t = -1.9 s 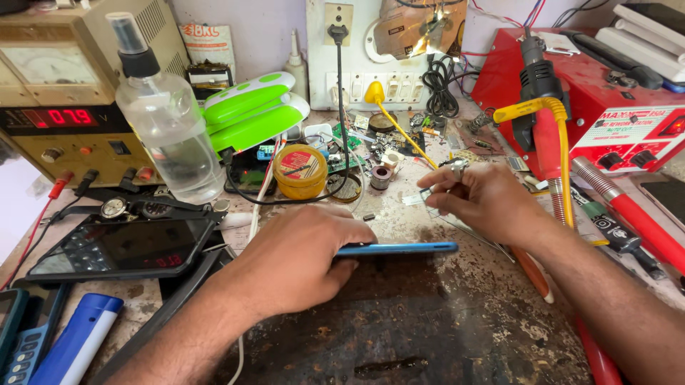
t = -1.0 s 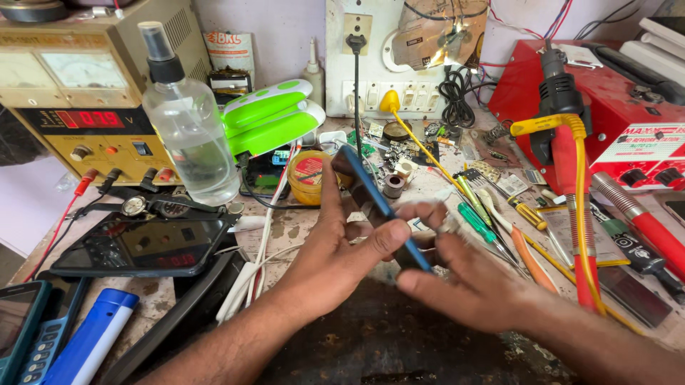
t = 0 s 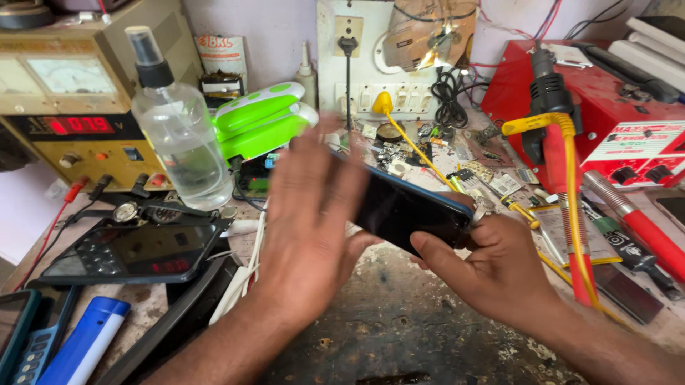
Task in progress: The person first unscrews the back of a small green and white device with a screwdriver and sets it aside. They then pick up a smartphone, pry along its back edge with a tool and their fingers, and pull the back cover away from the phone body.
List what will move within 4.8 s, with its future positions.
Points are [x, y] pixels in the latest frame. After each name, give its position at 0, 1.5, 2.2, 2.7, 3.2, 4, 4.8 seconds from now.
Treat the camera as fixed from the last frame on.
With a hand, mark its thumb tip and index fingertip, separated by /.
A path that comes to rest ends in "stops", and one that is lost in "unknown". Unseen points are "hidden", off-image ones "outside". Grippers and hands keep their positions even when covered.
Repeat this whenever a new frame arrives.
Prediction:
blue smartphone: [387, 203] [347, 192] [342, 185] [349, 190] [388, 226] [337, 196] [346, 204]
left hand: [370, 230]/[365, 153] [369, 219]/[289, 162] [376, 225]/[278, 145] [389, 248]/[293, 137] [352, 233]/[409, 187] [362, 214]/[262, 151] [370, 224]/[274, 133]
right hand: [419, 251]/[417, 238] [416, 270]/[418, 221] [418, 267]/[406, 207] [418, 257]/[404, 201] [418, 273]/[413, 216] [408, 269]/[390, 216] [409, 270]/[392, 218]

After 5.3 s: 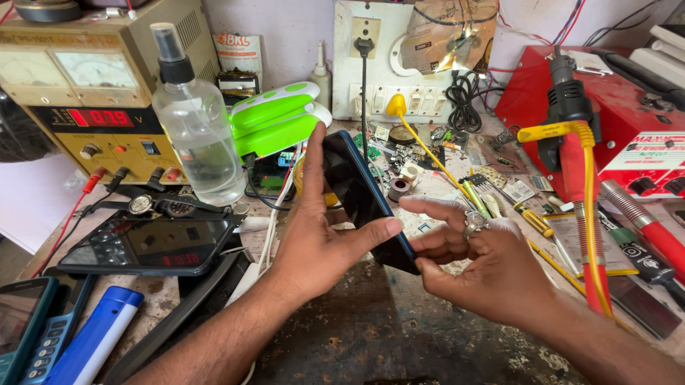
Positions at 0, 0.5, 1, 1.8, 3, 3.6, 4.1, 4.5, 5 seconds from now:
blue smartphone: [367, 202] [372, 201] [378, 206] [384, 193] [402, 197] [407, 200] [406, 204] [408, 204] [402, 207]
left hand: [396, 229]/[312, 128] [398, 227]/[315, 129] [403, 234]/[323, 132] [411, 258]/[356, 157] [420, 262]/[375, 170] [423, 259]/[367, 150] [422, 266]/[365, 148] [428, 266]/[372, 148] [424, 265]/[351, 136]
right hand: [423, 269]/[408, 212] [433, 269]/[413, 208] [435, 277]/[423, 250] [423, 258]/[421, 190] [434, 264]/[436, 203] [442, 269]/[442, 201] [442, 275]/[443, 207] [441, 271]/[435, 204] [438, 270]/[437, 207]

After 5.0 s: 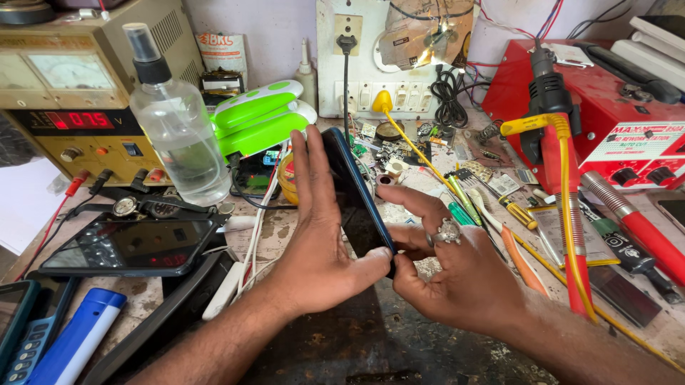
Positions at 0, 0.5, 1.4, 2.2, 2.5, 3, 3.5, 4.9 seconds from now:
blue smartphone: [360, 199] [357, 203] [360, 194] [352, 196] [351, 199] [352, 202] [372, 204] [374, 204]
left hand: [383, 255]/[306, 131] [373, 249]/[310, 126] [374, 230]/[324, 126] [364, 239]/[318, 126] [361, 243]/[320, 125] [369, 260]/[314, 135] [385, 257]/[337, 136] [386, 242]/[339, 123]
right hand: [398, 260]/[393, 199] [396, 263]/[393, 211] [400, 258]/[389, 194] [390, 259]/[375, 189] [387, 260]/[374, 184] [382, 261]/[395, 168] [403, 251]/[401, 166] [399, 227]/[386, 160]

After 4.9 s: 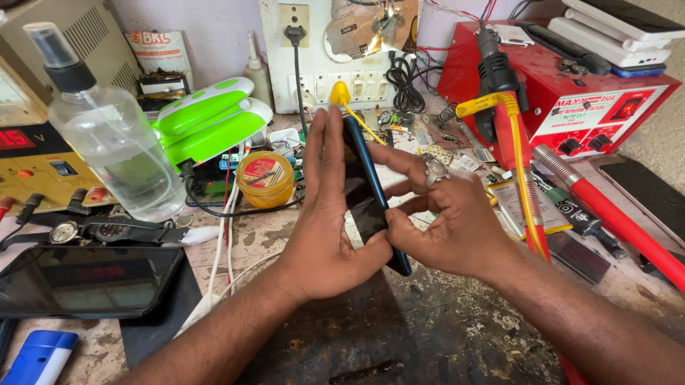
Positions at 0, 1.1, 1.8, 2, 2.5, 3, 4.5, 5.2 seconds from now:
blue smartphone: [369, 195] [389, 216] [405, 223] [405, 226] [431, 221] [390, 213] [364, 194] [370, 204]
left hand: [385, 232]/[326, 111] [396, 226]/[366, 136] [418, 238]/[407, 172] [422, 242]/[409, 182] [457, 266]/[412, 147] [420, 252]/[351, 138] [353, 199]/[310, 153] [391, 221]/[329, 119]
right hand: [396, 215]/[376, 147] [407, 210]/[397, 133] [444, 201]/[444, 185] [446, 202]/[447, 190] [472, 216]/[477, 208] [439, 202]/[407, 201] [391, 230]/[393, 196] [420, 225]/[416, 168]

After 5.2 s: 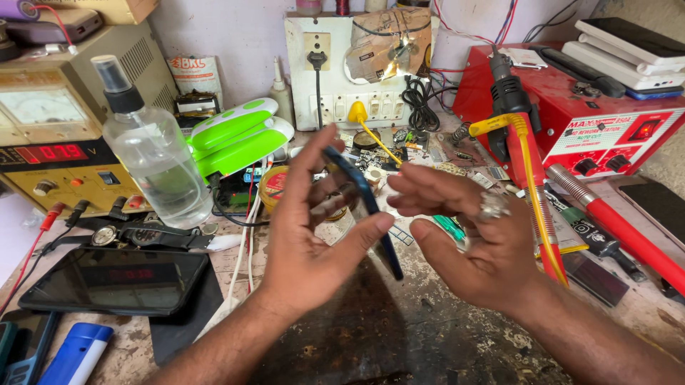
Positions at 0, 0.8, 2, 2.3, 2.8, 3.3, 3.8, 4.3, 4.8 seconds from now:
blue smartphone: [366, 209] [404, 218] [405, 227] [420, 242] [396, 239] [390, 191] [357, 219] [347, 198] [358, 210]
left hand: [385, 224]/[333, 134] [424, 241]/[411, 158] [435, 274]/[367, 134] [446, 290]/[390, 160] [428, 294]/[360, 156] [363, 202]/[306, 173] [365, 203]/[327, 178] [368, 209]/[296, 163] [371, 217]/[320, 173]
right hand: [410, 228]/[405, 177] [432, 217]/[436, 195] [457, 257]/[438, 209] [463, 249]/[430, 216] [456, 215]/[434, 195] [469, 201]/[470, 193] [413, 256]/[405, 242] [416, 262]/[407, 221] [410, 264]/[402, 229]

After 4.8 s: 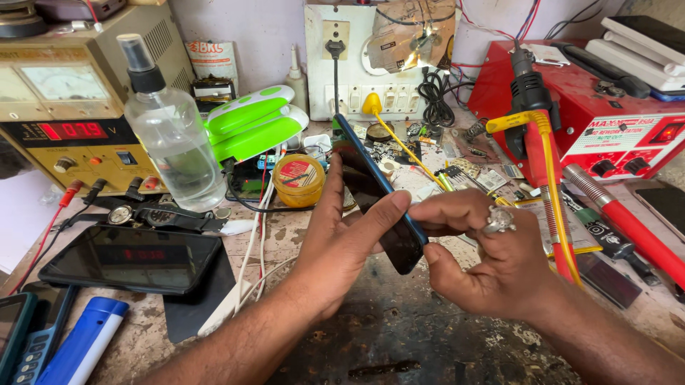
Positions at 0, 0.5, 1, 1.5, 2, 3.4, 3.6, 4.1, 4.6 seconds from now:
blue smartphone: [380, 196] [380, 201] [382, 197] [381, 196] [379, 198] [372, 186] stops
left hand: [394, 202]/[341, 159] [390, 190]/[370, 167] [408, 230]/[348, 175] [411, 237]/[350, 169] [412, 237]/[346, 169] [401, 228]/[342, 151] [399, 227]/[339, 158] [398, 224]/[339, 158] [395, 227]/[334, 154]
right hand: [430, 251]/[424, 215] [422, 249]/[418, 210] [427, 241]/[435, 206] [427, 240]/[426, 213] [426, 233]/[423, 217] [422, 232]/[408, 203] [416, 236]/[407, 200] [412, 234]/[405, 205] [413, 234]/[405, 206]

